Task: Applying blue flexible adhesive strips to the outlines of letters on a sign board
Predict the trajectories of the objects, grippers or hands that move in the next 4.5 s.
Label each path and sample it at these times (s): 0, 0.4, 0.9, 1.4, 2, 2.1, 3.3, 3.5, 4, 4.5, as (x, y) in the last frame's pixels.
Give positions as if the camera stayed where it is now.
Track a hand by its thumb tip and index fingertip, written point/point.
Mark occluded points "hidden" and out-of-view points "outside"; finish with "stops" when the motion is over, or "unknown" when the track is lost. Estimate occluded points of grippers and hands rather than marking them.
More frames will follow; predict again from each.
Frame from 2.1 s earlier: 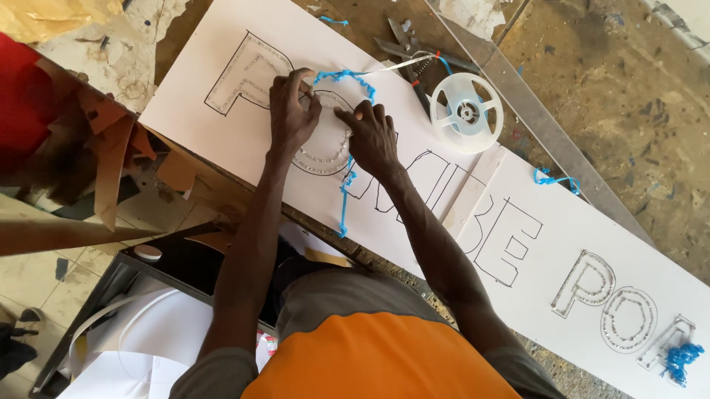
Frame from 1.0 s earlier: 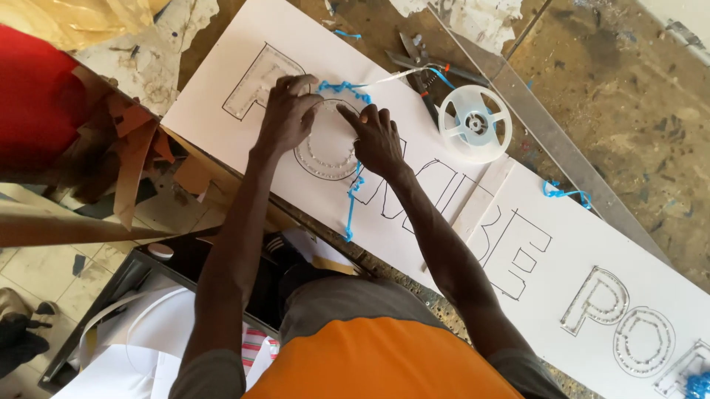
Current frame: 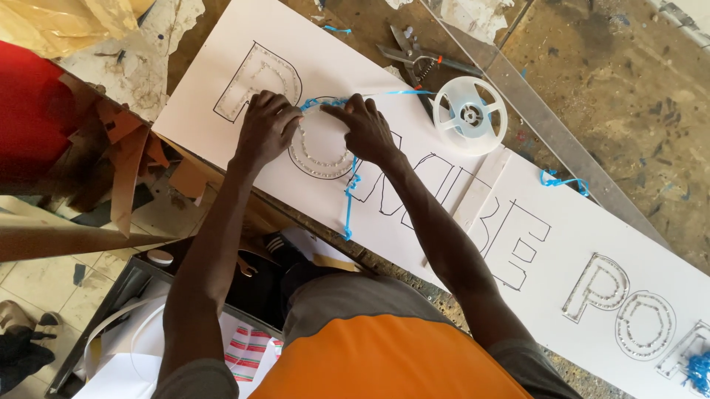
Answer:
black metal snips: (415, 61) (415, 61) (415, 61) (415, 61) (415, 61) (416, 56) (411, 89) (376, 136) (346, 150) (343, 143)
white LED strip: (361, 96) (354, 100) (351, 102) (367, 144) (345, 109) (357, 116) (340, 115) (333, 111) (349, 115) (348, 113)
curly blue backing tape: (324, 104) (318, 108) (313, 114) (297, 131) (329, 164) (340, 162) (335, 158) (335, 156) (320, 143) (318, 145)
left hand: (299, 118)/(301, 116) (300, 128)/(302, 125) (298, 133)/(306, 128) (274, 126)/(277, 109) (327, 113)/(323, 103) (350, 110)/(352, 102) (305, 130)/(303, 122) (298, 125)/(302, 121) (310, 114)/(306, 117) (307, 114)/(305, 117)
right hand: (351, 135)/(325, 108) (350, 134)/(321, 111) (348, 134)/(319, 114) (316, 141)/(303, 144) (344, 121)/(345, 103) (383, 94)/(410, 55) (401, 112)/(391, 80) (383, 164)/(364, 140) (349, 163)/(336, 161) (347, 156)/(334, 148)

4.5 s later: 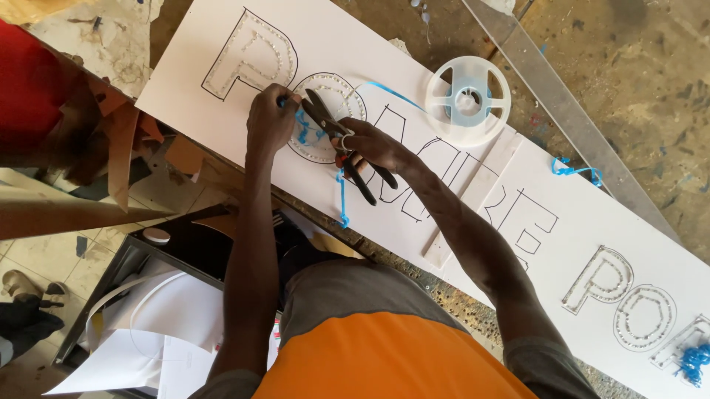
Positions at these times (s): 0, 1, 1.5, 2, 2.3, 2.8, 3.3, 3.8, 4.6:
black metal snips: (336, 131) (335, 122) (335, 124) (358, 124) (367, 135) (572, 194) (564, 199) stops
white LED strip: (344, 94) (347, 95) (347, 96) (374, 79) (374, 79) (374, 79) (404, 144) (442, 141) (476, 207)
curly blue backing tape: (311, 131) (311, 119) (312, 120) (327, 128) (327, 144) (356, 196) (425, 247) (386, 248) (324, 198)
left hand: (299, 97)/(297, 100) (296, 95)/(293, 100) (296, 97)/(293, 102) (303, 87)/(285, 89) (303, 102)/(286, 92) (338, 163)/(332, 143) (434, 226)/(431, 222) (339, 221)/(339, 215) (254, 134)/(242, 109)
right hand: (340, 145)/(328, 135) (333, 134)/(330, 142) (333, 135)/(330, 143) (353, 143)/(341, 135) (361, 153)/(352, 137) (539, 189)/(578, 180) (462, 206)/(444, 192) (508, 184)/(491, 183) (555, 202)/(549, 196)

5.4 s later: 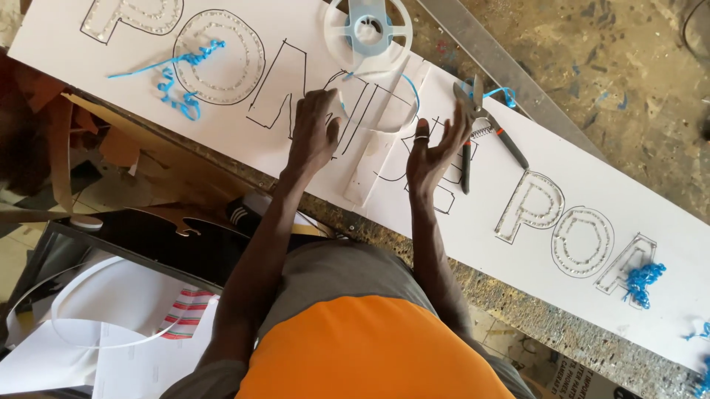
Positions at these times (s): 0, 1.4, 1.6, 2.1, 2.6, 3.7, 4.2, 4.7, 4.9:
white LED strip: (410, 111) (387, 101) (388, 102) (387, 104) (286, 117) (397, 125) (347, 158) (316, 143) (310, 149)
left hand: (336, 120)/(338, 92) (338, 108)/(342, 108) (336, 110)/(342, 112) (325, 108)/(332, 111) (195, 92)/(197, 85) (326, 135)/(331, 142) (272, 157)/(283, 157) (247, 149)/(238, 117) (224, 132)/(221, 120)
right hand: (423, 119)/(460, 99) (344, 115)/(345, 107) (343, 117)/(343, 112) (361, 115)/(358, 116) (582, 153)/(604, 150) (381, 142)/(379, 120) (391, 115)/(392, 88) (297, 155)/(292, 162) (276, 132)/(271, 137)

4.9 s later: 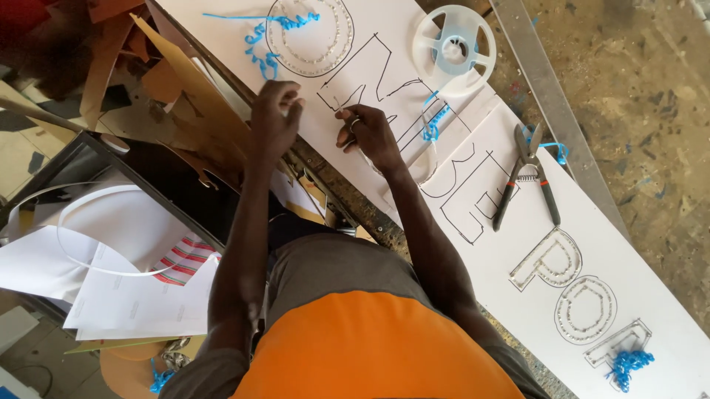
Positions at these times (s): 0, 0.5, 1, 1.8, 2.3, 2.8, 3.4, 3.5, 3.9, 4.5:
white LED strip: (357, 142) (331, 105) (334, 107) (347, 115) (347, 115) (347, 120) (342, 120) (341, 119) (345, 120) (347, 108)
left hand: (299, 100)/(300, 88) (315, 106)/(318, 92) (324, 111)/(326, 100) (321, 110)/(324, 91) (325, 116)/(330, 95) (325, 116)/(324, 87) (326, 114)/(325, 89) (326, 115)/(328, 94) (341, 123)/(332, 95) (326, 113)/(337, 101)
right hand: (346, 115)/(337, 119) (336, 103)/(331, 111) (335, 102)/(331, 112) (359, 117)/(359, 105) (360, 119)/(361, 119) (358, 124)/(359, 123) (354, 129)/(342, 133) (354, 131)/(345, 136) (354, 129)/(350, 132) (362, 115)/(357, 111)

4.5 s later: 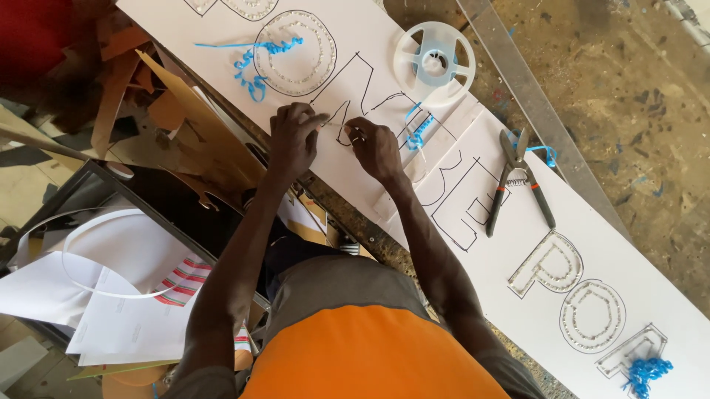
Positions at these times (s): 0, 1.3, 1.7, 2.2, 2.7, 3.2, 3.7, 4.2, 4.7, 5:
white LED strip: (336, 125) (332, 110) (332, 114) (338, 111) (361, 93) (356, 93) (350, 98) (348, 97) (350, 110) (344, 108)
left hand: (316, 131)/(326, 119) (323, 117)/(310, 91) (322, 117)/(311, 91) (334, 116)/(319, 91) (358, 104)/(352, 93) (348, 90)/(352, 86) (344, 95)/(346, 88) (347, 94)/(343, 93) stops
right hand: (350, 131)/(345, 127) (338, 105)/(338, 101) (336, 105)/(339, 102) (337, 103)/(356, 79) (376, 90)/(363, 84) (365, 98)/(362, 95) (356, 101)/(356, 98) (354, 100)/(357, 98) (360, 132)/(349, 114) (350, 131)/(346, 134)

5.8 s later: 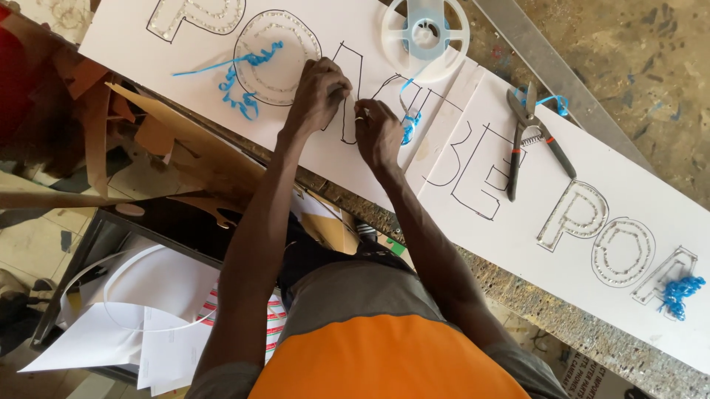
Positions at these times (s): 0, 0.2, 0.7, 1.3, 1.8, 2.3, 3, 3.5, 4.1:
white LED strip: (351, 104) (347, 107) (345, 104) (350, 104) (348, 113) (347, 106) (356, 141) (359, 141) (362, 139)
left hand: (349, 90)/(349, 91) (347, 91)/(349, 90) (344, 88)/(346, 89) (351, 90)/(343, 89) (351, 94)/(342, 87) (352, 115)/(345, 83) (348, 140)/(349, 138) (347, 138)/(349, 133) (354, 144)/(356, 141)
right hand: (363, 114)/(355, 108) (357, 118)/(350, 111) (353, 124)/(348, 102) (354, 123)/(347, 105) (355, 150)/(348, 123) (346, 147)/(348, 118) (369, 149)/(366, 132) (373, 148)/(371, 144) (376, 136)/(375, 138)

